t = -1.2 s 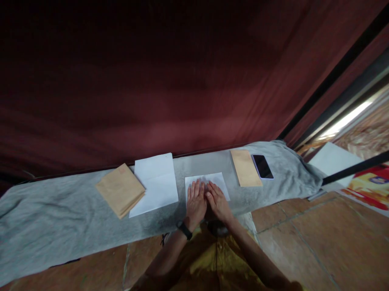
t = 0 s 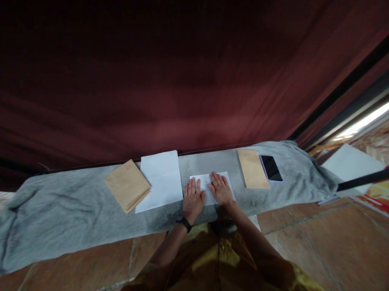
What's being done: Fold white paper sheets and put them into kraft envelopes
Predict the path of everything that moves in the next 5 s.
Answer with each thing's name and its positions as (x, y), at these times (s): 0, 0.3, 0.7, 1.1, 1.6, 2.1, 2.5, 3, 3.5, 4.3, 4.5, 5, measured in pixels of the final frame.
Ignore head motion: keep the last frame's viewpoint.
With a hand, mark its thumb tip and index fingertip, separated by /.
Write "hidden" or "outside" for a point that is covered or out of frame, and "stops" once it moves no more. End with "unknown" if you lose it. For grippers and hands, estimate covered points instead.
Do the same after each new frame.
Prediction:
left hand: (203, 193)/(199, 180) (203, 192)/(199, 180) (219, 200)/(218, 186) (214, 194)/(215, 182) (213, 192)/(212, 180) (216, 221)/(222, 203) (216, 222)/(220, 205) (215, 221)/(221, 205) (215, 221)/(222, 204) (216, 220)/(218, 206) (216, 218)/(220, 202) (204, 203)/(196, 187)
right hand: (210, 186)/(209, 176) (217, 184)/(219, 174) (218, 185)/(219, 174) (218, 184)/(219, 174) (218, 184)/(219, 174) (218, 184)/(219, 174) (216, 197)/(210, 187) (215, 185)/(213, 176) (225, 180)/(227, 171) (212, 193)/(212, 183) (217, 194)/(218, 182) (221, 195)/(223, 182)

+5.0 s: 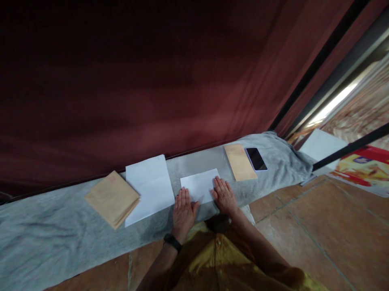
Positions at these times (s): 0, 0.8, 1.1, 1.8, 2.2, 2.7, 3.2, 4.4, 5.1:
left hand: (197, 203)/(188, 189) (198, 186)/(189, 175) (197, 187)/(193, 175) (197, 187)/(193, 176) (198, 187)/(193, 176) (196, 187)/(193, 176) (198, 187)/(193, 176) (199, 201)/(190, 189) (198, 202)/(189, 191)
right hand: (213, 192)/(214, 180) (214, 192)/(214, 180) (206, 188)/(206, 178) (208, 181)/(209, 172) (215, 180)/(218, 171) (199, 201)/(199, 187) (213, 199)/(215, 186) (215, 199)/(218, 185) (198, 188)/(198, 178)

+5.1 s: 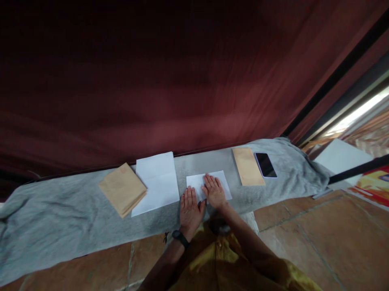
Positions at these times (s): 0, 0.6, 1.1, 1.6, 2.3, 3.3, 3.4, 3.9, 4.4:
left hand: (201, 202)/(193, 189) (206, 197)/(198, 186) (206, 186)/(199, 176) (203, 187)/(201, 176) (204, 187)/(199, 176) (214, 190)/(212, 178) (215, 195)/(214, 182) (218, 217)/(220, 202) (218, 218)/(218, 203)
right hand: (203, 188)/(203, 177) (217, 182)/(219, 173) (217, 183)/(220, 173) (204, 185)/(204, 176) (217, 180)/(219, 172) (219, 181)/(220, 171) (219, 181)/(220, 171) (219, 180)/(220, 171) (205, 190)/(200, 183)

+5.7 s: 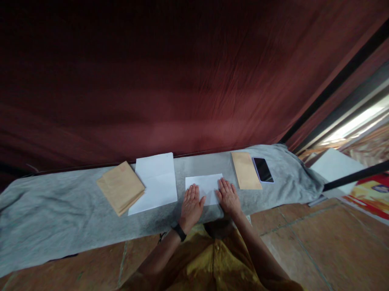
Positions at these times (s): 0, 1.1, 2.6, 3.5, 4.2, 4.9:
left hand: (204, 199)/(199, 186) (198, 192)/(194, 180) (195, 189)/(192, 187) (192, 190)/(188, 175) (207, 193)/(208, 181) (202, 190)/(200, 179)
right hand: (217, 192)/(219, 181) (215, 190)/(218, 179) (207, 209)/(209, 193) (215, 202)/(212, 205) (206, 188)/(204, 180) (212, 186)/(215, 177)

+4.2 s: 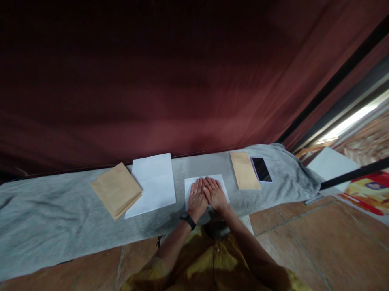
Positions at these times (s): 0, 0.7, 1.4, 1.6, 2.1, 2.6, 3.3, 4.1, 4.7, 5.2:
left hand: (206, 194)/(207, 182) (201, 191)/(199, 179) (208, 194)/(209, 183) (210, 208)/(211, 195) (209, 219)/(210, 210) (211, 219)/(211, 205) (213, 219)/(213, 201) (208, 217)/(209, 201) (208, 209)/(205, 194) (212, 190)/(208, 178)
right hand: (205, 189)/(202, 181) (211, 187)/(214, 177) (212, 187)/(214, 177) (212, 187)/(214, 177) (192, 201)/(187, 194) (192, 191)/(189, 182) (214, 191)/(217, 180) (209, 208)/(209, 195) (219, 209)/(223, 195) (220, 208)/(222, 195)

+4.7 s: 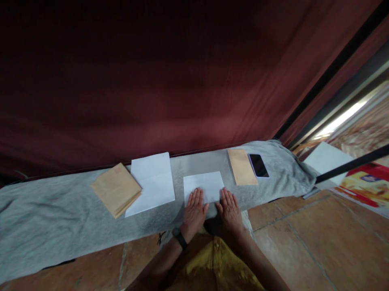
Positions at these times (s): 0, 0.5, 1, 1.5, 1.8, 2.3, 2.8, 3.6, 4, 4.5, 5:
folded white paper sheet: (204, 188) (203, 187) (204, 187) (202, 188) (203, 188) (204, 188) (204, 188) (200, 189) (203, 196) (209, 191) (208, 192)
left hand: (207, 205)/(203, 191) (210, 187)/(206, 175) (197, 191)/(192, 179) (197, 191)/(191, 180) (196, 191)/(189, 180) unknown
right hand: (217, 205)/(221, 192) (218, 204)/(220, 191) (215, 197)/(215, 187) (205, 185)/(207, 175) (214, 185)/(218, 175) (204, 206)/(202, 193) (203, 207)/(201, 195) (208, 205)/(203, 195) (218, 207)/(209, 200) (222, 202)/(221, 203) (222, 200)/(224, 198)

